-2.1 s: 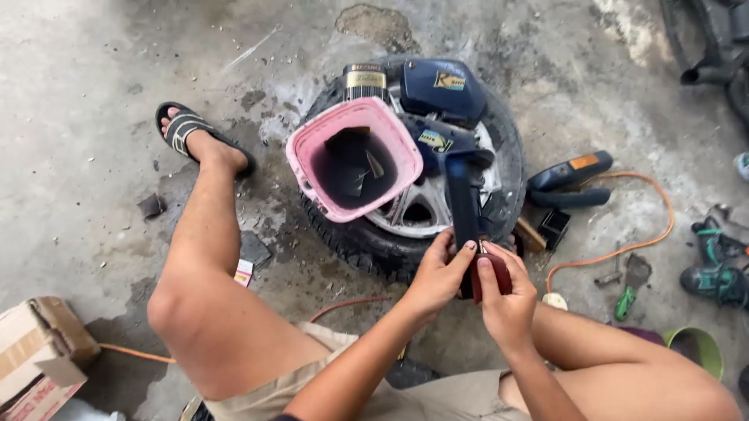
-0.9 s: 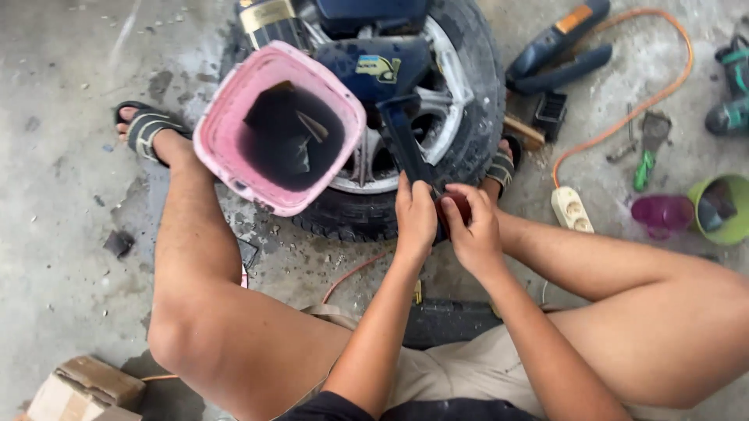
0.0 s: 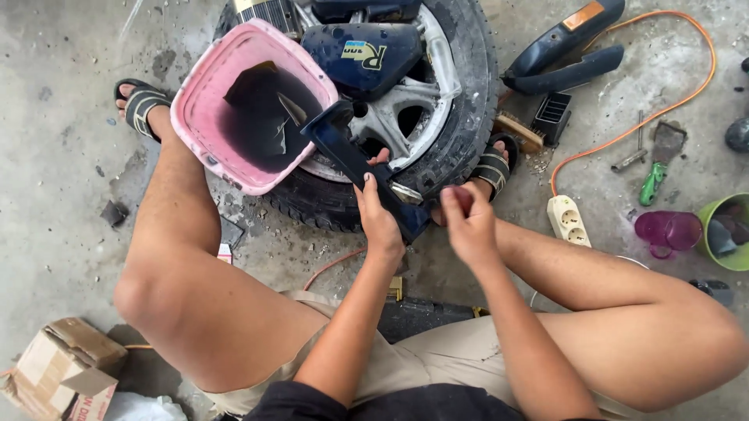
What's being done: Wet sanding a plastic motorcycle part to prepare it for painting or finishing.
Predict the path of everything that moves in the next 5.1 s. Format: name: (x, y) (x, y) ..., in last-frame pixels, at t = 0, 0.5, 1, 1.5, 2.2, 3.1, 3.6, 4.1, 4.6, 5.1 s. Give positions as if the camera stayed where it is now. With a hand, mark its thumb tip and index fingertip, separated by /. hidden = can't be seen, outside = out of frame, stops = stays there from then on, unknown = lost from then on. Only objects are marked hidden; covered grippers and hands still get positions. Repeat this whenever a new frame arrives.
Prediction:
long dark blue plastic motorcycle part: (365, 173) (366, 168) (356, 166) (361, 159) (364, 159) (366, 156) (362, 161) (361, 165) stops
folded dark red sandpaper: (459, 201) (444, 200) (432, 217) (433, 204) (440, 213) (437, 213) (436, 190) (431, 213) (439, 212) (443, 207)
left hand: (369, 161)/(356, 154) (375, 167)/(379, 159) (367, 157)/(380, 160) (366, 154)/(386, 166) (372, 149)/(390, 159) (379, 145)/(392, 148) (380, 161)/(392, 166) (376, 156)/(390, 163) (379, 161)/(393, 166) (380, 162)/(393, 168)
right hand: (440, 194)/(445, 204) (436, 182)/(436, 199) (418, 197)/(431, 207) (416, 200)/(430, 209) (420, 194)/(433, 205) (420, 192)/(435, 203) (420, 192)/(437, 202) (410, 197)/(426, 206) (416, 210)/(434, 215) (418, 202)/(437, 209)

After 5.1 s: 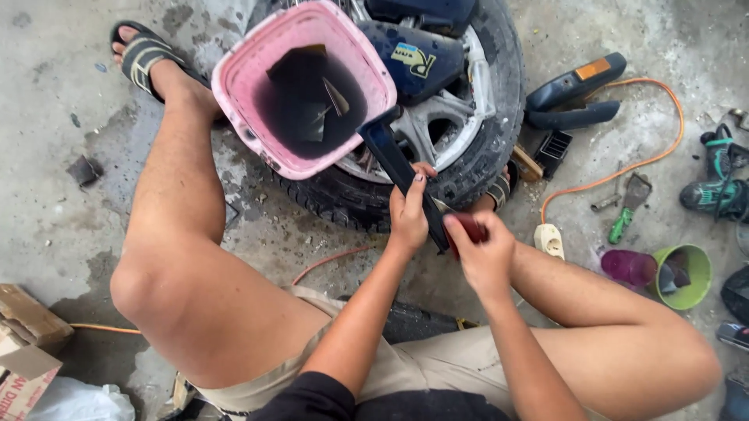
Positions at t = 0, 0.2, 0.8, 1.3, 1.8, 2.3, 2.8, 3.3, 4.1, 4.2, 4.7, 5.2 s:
long dark blue plastic motorcycle part: (404, 178) (406, 179) (417, 172) (425, 154) (412, 159) stops
folded dark red sandpaper: (467, 229) (464, 229) (455, 228) (458, 208) (452, 210) (451, 202) (452, 235) (453, 215) (451, 233) (450, 246) (454, 218) (453, 223)
left hand: (421, 176)/(431, 184) (423, 171)/(435, 177) (414, 151)/(437, 170) (420, 145)/(445, 165) (407, 142)/(430, 162) (410, 145)/(433, 165) (408, 142)/(435, 163) (413, 152)/(437, 175) (412, 149)/(436, 173) (411, 149)/(435, 172) (415, 150)/(440, 172) (409, 156)/(430, 176)
right hand: (444, 220)/(459, 231) (442, 223)/(461, 232) (441, 214)/(448, 220) (443, 212)/(453, 213) (437, 202)/(448, 202) (438, 198)/(449, 201) (432, 225)/(445, 231) (436, 208)/(445, 217) (432, 223)/(447, 230) (432, 229)/(447, 238) (436, 209)/(455, 218) (434, 221)/(455, 229)

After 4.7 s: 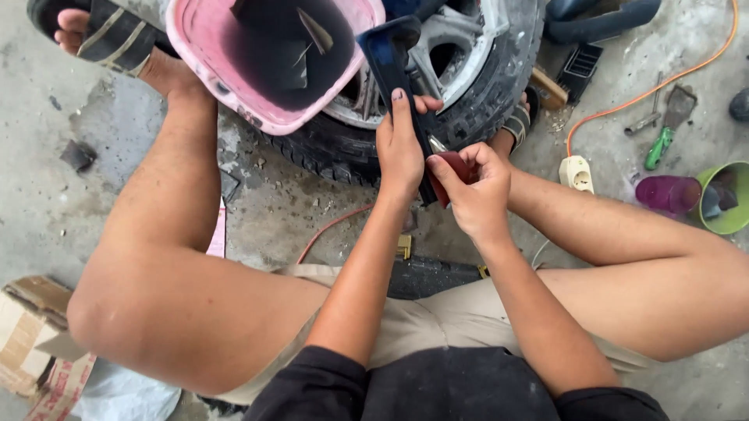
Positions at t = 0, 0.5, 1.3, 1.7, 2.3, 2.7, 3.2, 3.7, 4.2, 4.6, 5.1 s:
long dark blue plastic motorcycle part: (401, 108) (399, 112) (405, 115) (407, 111) (403, 116) (402, 120) (404, 115) (407, 114) (415, 117) (412, 117) (410, 110)
folded dark red sandpaper: (451, 172) (450, 177) (456, 184) (456, 198) (453, 164) (452, 172) (459, 199) (455, 195) (466, 160) (490, 185) (456, 189)
right hand: (430, 163)/(452, 171) (429, 178)/(453, 183) (434, 174)/(457, 180) (434, 181)/(454, 188) (433, 158)/(451, 166) (432, 163)/(450, 171) (438, 180)/(453, 192) (438, 179)/(453, 192) (458, 146)/(472, 160) (497, 171)/(495, 167) (442, 187)/(455, 191)

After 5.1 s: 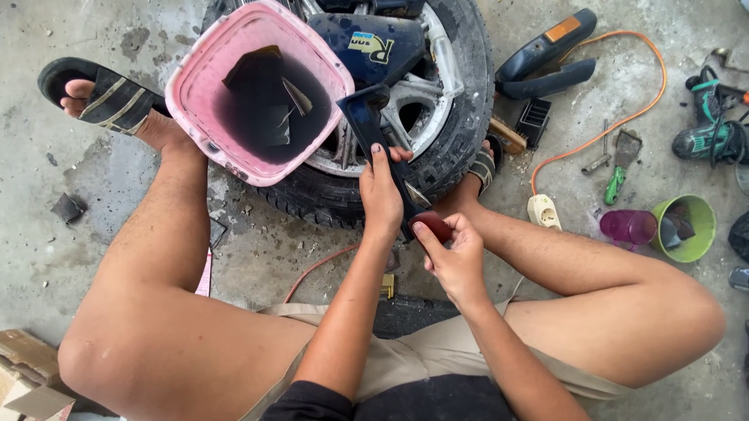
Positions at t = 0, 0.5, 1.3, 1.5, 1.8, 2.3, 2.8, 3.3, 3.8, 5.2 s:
folded dark red sandpaper: (431, 227) (432, 226) (435, 215) (432, 226) (428, 228) (430, 209) (432, 227) (427, 216) (433, 227) (432, 231)
right hand: (418, 226)/(431, 229) (425, 228)/(444, 242) (424, 220)/(445, 243) (423, 218)/(442, 241) (420, 218)/(437, 241) (423, 213)/(439, 232) (422, 222)/(441, 240) (420, 224)/(440, 243) (430, 222)/(447, 242) (411, 223)/(429, 225)

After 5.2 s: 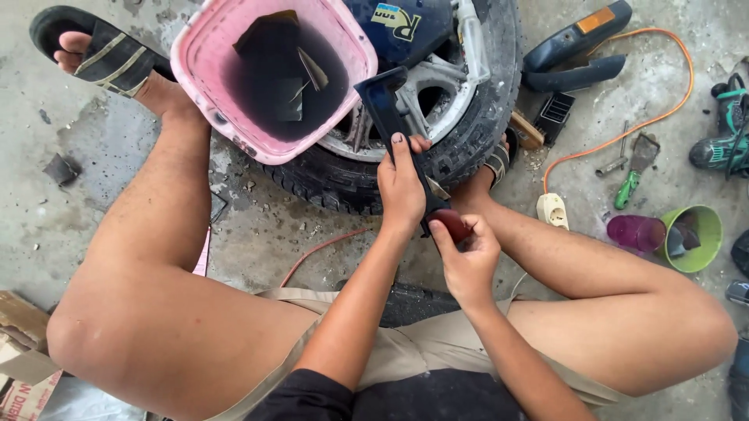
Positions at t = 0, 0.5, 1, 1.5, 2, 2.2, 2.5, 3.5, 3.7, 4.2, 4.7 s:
folded dark red sandpaper: (448, 225) (437, 194) (444, 216) (448, 220) (438, 199) (451, 237) (471, 233) (470, 202) (484, 212) (488, 198) (484, 192)
left hand: (392, 132)/(421, 152) (394, 140)/(423, 156) (393, 133)/(422, 150) (389, 137)/(417, 152) (389, 141)/(416, 156) (385, 135)/(414, 149) (390, 134)/(418, 150) (384, 135)/(411, 152) (389, 133)/(412, 150) (387, 133)/(400, 139) (393, 138)/(378, 128)
right hand: (426, 215)/(445, 218) (424, 197)/(456, 186) (425, 213)/(453, 194) (428, 215)/(453, 199) (426, 202)/(451, 194) (439, 232)/(456, 233) (461, 226)/(471, 225) (485, 187)/(475, 183) (493, 188)/(481, 179) (508, 179)/(469, 171) (497, 174)/(483, 183)

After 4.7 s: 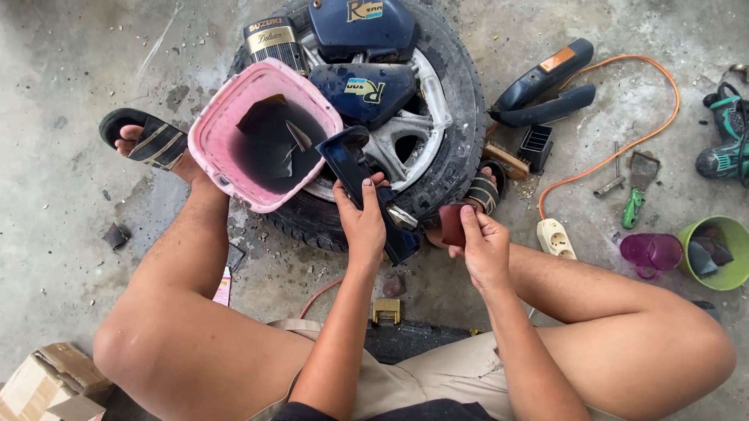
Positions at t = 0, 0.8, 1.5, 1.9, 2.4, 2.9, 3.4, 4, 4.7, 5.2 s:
long dark blue plastic motorcycle part: (367, 194) (385, 181) (386, 176) (381, 175) (385, 171) (379, 170) stops
folded dark red sandpaper: (454, 225) (432, 205) (421, 199) (418, 200) (416, 216) (413, 204) (421, 204) (427, 198) (422, 196) (421, 207)
left hand: (366, 181)/(355, 173) (396, 202)/(412, 192) (412, 192)/(409, 193) (411, 190)/(407, 193) (420, 200)/(415, 192) (410, 193)/(409, 195) (404, 193)/(403, 197) (410, 196)/(408, 203) (408, 198)/(407, 195) (409, 198)/(409, 195)
right hand: (463, 208)/(453, 216) (423, 200)/(423, 204) (428, 203)/(417, 212) (424, 195)/(409, 201) (423, 208)/(409, 211) (415, 213)/(406, 202) (431, 191)/(429, 191) (435, 197)/(432, 189) (437, 201)/(429, 193) (421, 221)/(420, 204)

